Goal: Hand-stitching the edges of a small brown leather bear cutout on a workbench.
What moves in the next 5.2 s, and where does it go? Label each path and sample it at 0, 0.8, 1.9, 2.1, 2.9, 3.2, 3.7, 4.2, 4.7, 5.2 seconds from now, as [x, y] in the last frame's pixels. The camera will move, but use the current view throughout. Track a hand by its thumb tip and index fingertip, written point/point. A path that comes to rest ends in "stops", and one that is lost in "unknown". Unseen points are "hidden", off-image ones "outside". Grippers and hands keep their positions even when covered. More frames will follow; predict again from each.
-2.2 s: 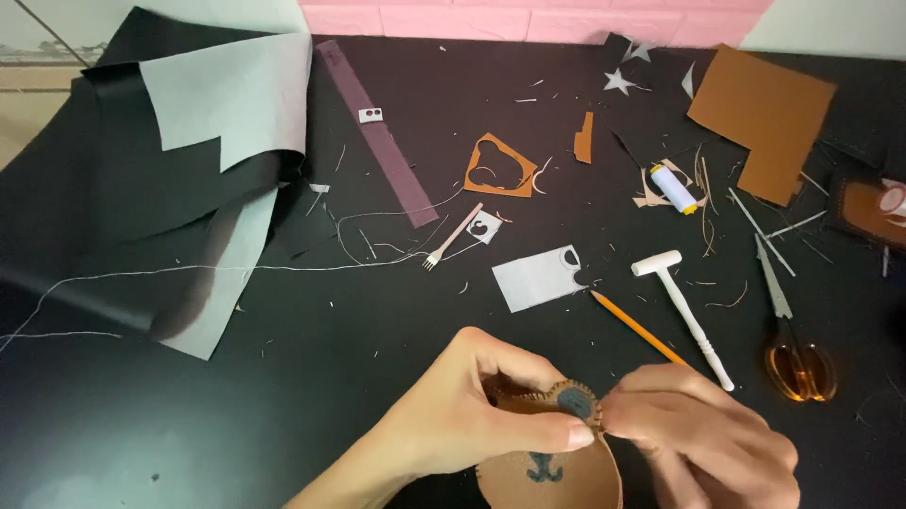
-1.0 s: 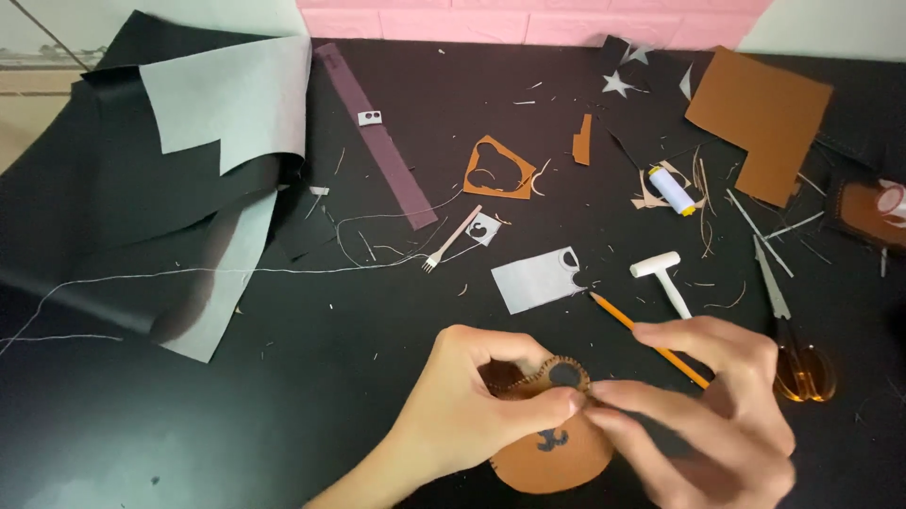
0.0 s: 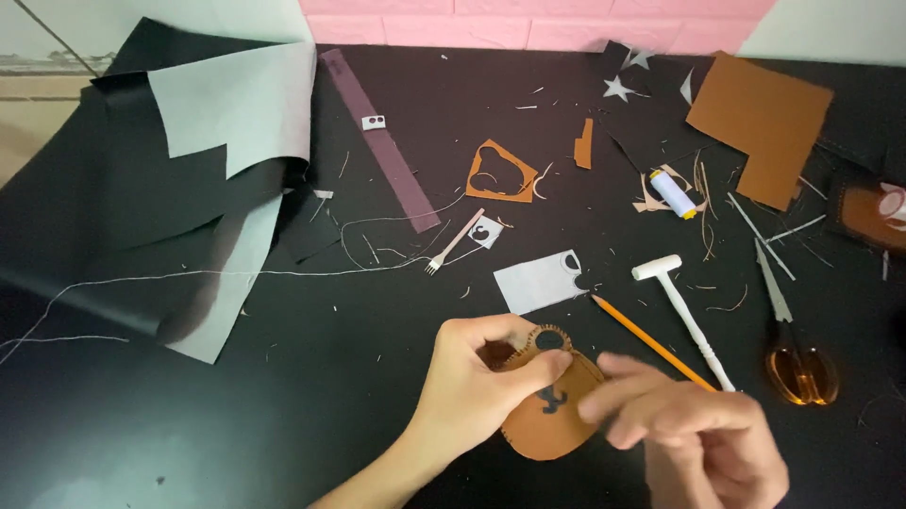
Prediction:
brown leather bear cutout: [548, 394] [540, 373] [552, 404] [555, 403] [532, 378] [533, 383] [532, 386] [531, 395] stops
sewing needle with dark thread: hidden hidden [600, 384] [603, 389] [591, 371] [590, 374] [588, 381] [587, 394] [584, 401] [584, 403]
left hand: [567, 354]/[548, 377] [551, 342]/[552, 349] [576, 386]/[573, 387] [578, 393]/[572, 387] [564, 372]/[532, 301] [570, 382]/[540, 301] [572, 385]/[534, 325] [567, 393]/[531, 340] [566, 401]/[522, 357] [565, 402]/[524, 356]
right hand: [676, 440]/[657, 429] outside/[795, 479] [634, 378]/[620, 379] [629, 389]/[616, 381] [619, 378]/[600, 366] [613, 377]/[594, 372] [611, 385]/[594, 377] [603, 390]/[588, 396] [601, 395]/[586, 401] [600, 393]/[586, 406]

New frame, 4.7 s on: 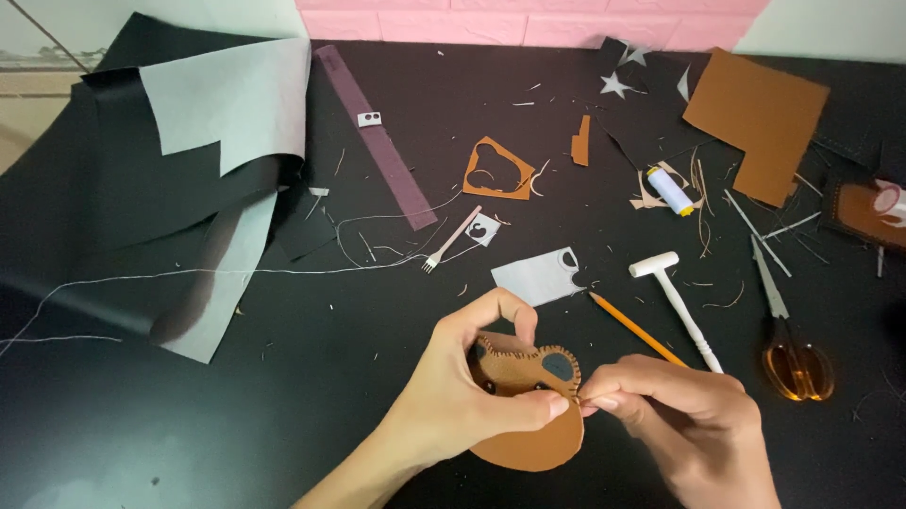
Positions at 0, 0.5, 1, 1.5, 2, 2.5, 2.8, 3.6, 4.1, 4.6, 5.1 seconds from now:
brown leather bear cutout: [525, 402] [525, 402] [525, 401] [526, 403] [529, 410] [535, 419] [533, 411] [531, 422] [532, 413] [532, 415] [529, 407]
sewing needle with dark thread: [582, 402] [582, 403] [582, 404] [583, 405] [587, 412] [590, 425] [589, 411] [588, 419] [587, 410] [586, 411] [586, 401]
left hand: [564, 402]/[521, 358] [563, 403]/[522, 357] [562, 403]/[517, 359] [565, 404]/[517, 359] [565, 414]/[516, 365] [575, 421]/[519, 364] [571, 408]/[512, 360] [572, 422]/[512, 364] [569, 408]/[509, 360] [569, 413]/[510, 360] [564, 400]/[500, 355]
right hand: [599, 395]/[584, 402] [599, 394]/[584, 407] [602, 395]/[586, 405] [602, 394]/[584, 407] [622, 393]/[592, 398] [605, 394]/[586, 431] [602, 394]/[587, 410] [616, 414]/[590, 410] [609, 411]/[572, 405] [620, 393]/[586, 418] [595, 393]/[584, 392]

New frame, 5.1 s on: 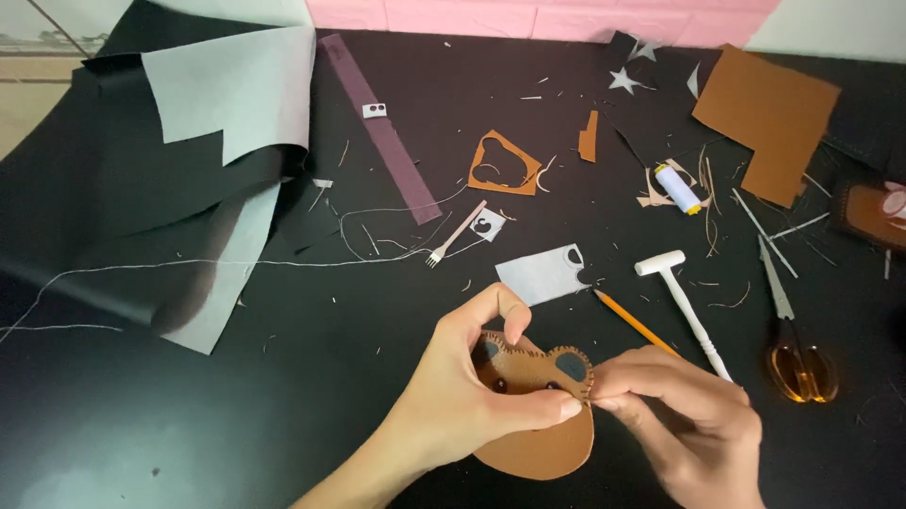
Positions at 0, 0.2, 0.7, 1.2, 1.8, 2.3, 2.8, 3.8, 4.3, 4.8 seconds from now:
brown leather bear cutout: [534, 406] [537, 407] [534, 400] [534, 395] [526, 388] [529, 391] [530, 386] [540, 392] [536, 382] [535, 376]
sewing needle with dark thread: [590, 400] [592, 401] [588, 392] [586, 391] [581, 379] [582, 381] [565, 389] [573, 402] [580, 386] [570, 362]
left hand: [569, 399]/[506, 353] [572, 401]/[509, 353] [574, 393]/[507, 348] [576, 389]/[509, 346] [566, 383]/[500, 336] [569, 384]/[503, 340] [565, 376]/[511, 339] [576, 381]/[510, 344] [572, 372]/[501, 336] [566, 364]/[501, 338]
right hand: [600, 393]/[589, 391] [607, 391]/[592, 399] [598, 392]/[589, 377] [596, 389]/[584, 387] [598, 380]/[601, 371] [585, 379]/[587, 373] [563, 374]/[571, 380] [623, 478]/[577, 413] [632, 410]/[592, 409] [587, 356]/[572, 362]

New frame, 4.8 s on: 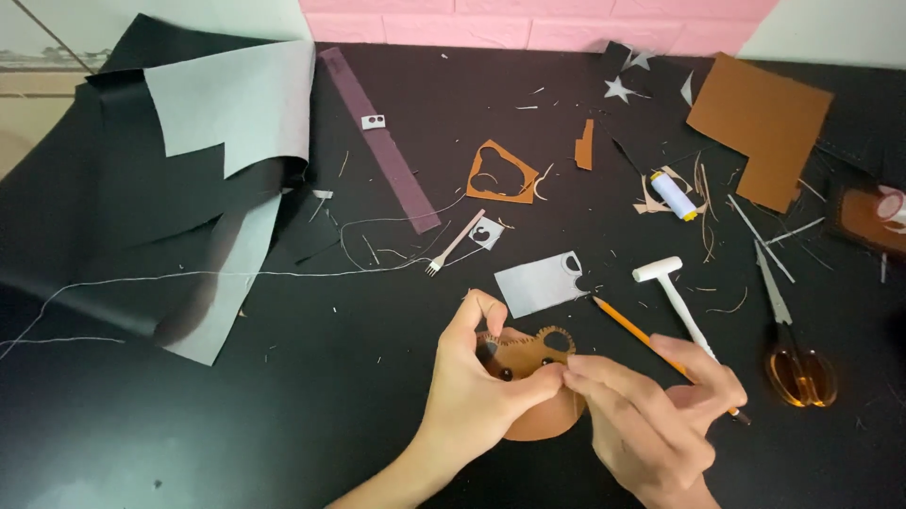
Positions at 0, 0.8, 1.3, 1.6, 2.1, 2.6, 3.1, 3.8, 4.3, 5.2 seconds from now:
brown leather bear cutout: [532, 382] [535, 378] [525, 366] [528, 368] [527, 364] [521, 357] [519, 354] [520, 349] [520, 359] [531, 378]
sewing needle with dark thread: [566, 368] [573, 366] [620, 363] [651, 361] [712, 356] [767, 381] [774, 362] [588, 355] [581, 366] [592, 398]
left hand: [563, 369]/[498, 344] [562, 364]/[499, 339] [553, 351]/[502, 329] [560, 357]/[507, 330] [556, 352]/[501, 332] [547, 344]/[494, 325] [550, 345]/[500, 319] [554, 352]/[488, 264] [573, 382]/[565, 338] [585, 409]/[581, 364]
right hand: [584, 361]/[568, 367] [608, 369]/[578, 378] [646, 351]/[633, 353] [658, 331]/[653, 341] [694, 360]/[687, 371] [749, 385]/[745, 383] [751, 370]/[750, 372] [604, 364]/[588, 360] [600, 371]/[586, 367] [602, 391]/[592, 393]

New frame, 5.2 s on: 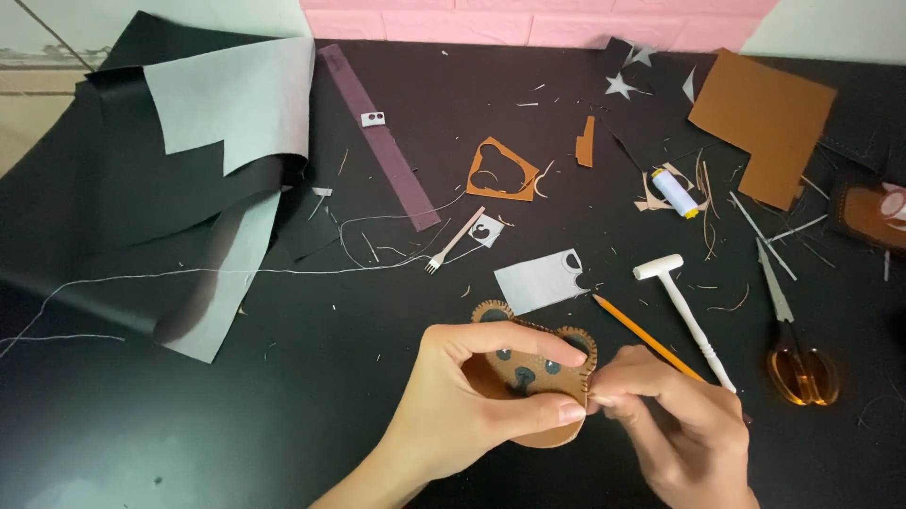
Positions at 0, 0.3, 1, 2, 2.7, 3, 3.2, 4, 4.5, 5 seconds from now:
sewing needle with dark thread: [592, 397] [591, 398] [594, 404] [594, 414] [588, 408] [593, 406] [594, 411] [587, 406] [593, 414] [588, 421]
left hand: [584, 409]/[581, 363] [581, 410]/[580, 365] [578, 417]/[584, 373] [584, 422]/[589, 382] [578, 417]/[582, 374] [578, 419]/[587, 376] [580, 421]/[588, 382] [580, 414]/[581, 369] [580, 423]/[590, 379] [585, 424]/[589, 383]
right hand: [602, 390]/[592, 392] [603, 392]/[591, 394] [610, 398]/[595, 399] [605, 397]/[590, 405] [593, 393]/[571, 400] [601, 403]/[620, 392] [611, 401]/[683, 416] [592, 412]/[641, 411] [607, 410]/[646, 417] [651, 457]/[634, 495]

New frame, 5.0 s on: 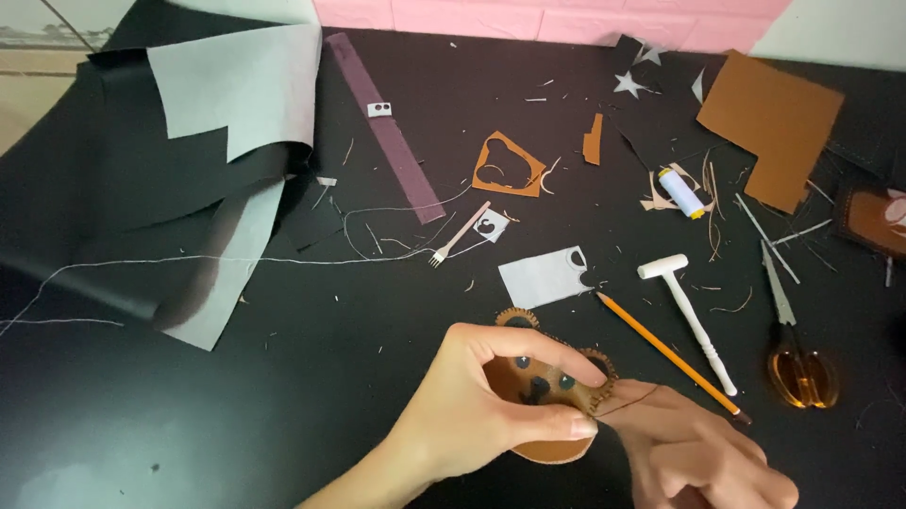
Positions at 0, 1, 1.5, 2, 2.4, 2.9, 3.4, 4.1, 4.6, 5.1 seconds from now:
brown leather bear cutout: [545, 389] [542, 386] [548, 391] [541, 386] [546, 390] [538, 377] [546, 381] [537, 361] [532, 354] [521, 340]
sewing needle with dark thread: [599, 418] [602, 411] [599, 418] [604, 403] [603, 412] [598, 398] [601, 399] [580, 377] [685, 356] [807, 332]
left hand: [595, 421]/[599, 381] [592, 421]/[597, 378] [594, 425]/[604, 375] [592, 421]/[601, 370] [596, 425]/[606, 374] [594, 409]/[596, 354] [599, 412]/[602, 360] [579, 380]/[588, 335] [571, 373]/[576, 329] [555, 355]/[559, 313]
right hand: [665, 456]/[644, 493] [607, 410]/[660, 398] [623, 414]/[690, 466] [613, 400]/[675, 419] [611, 396]/[679, 459] [593, 412]/[637, 392] [611, 390]/[662, 442] [587, 367]/[585, 365] [689, 372]/[662, 377] [752, 351]/[743, 348]

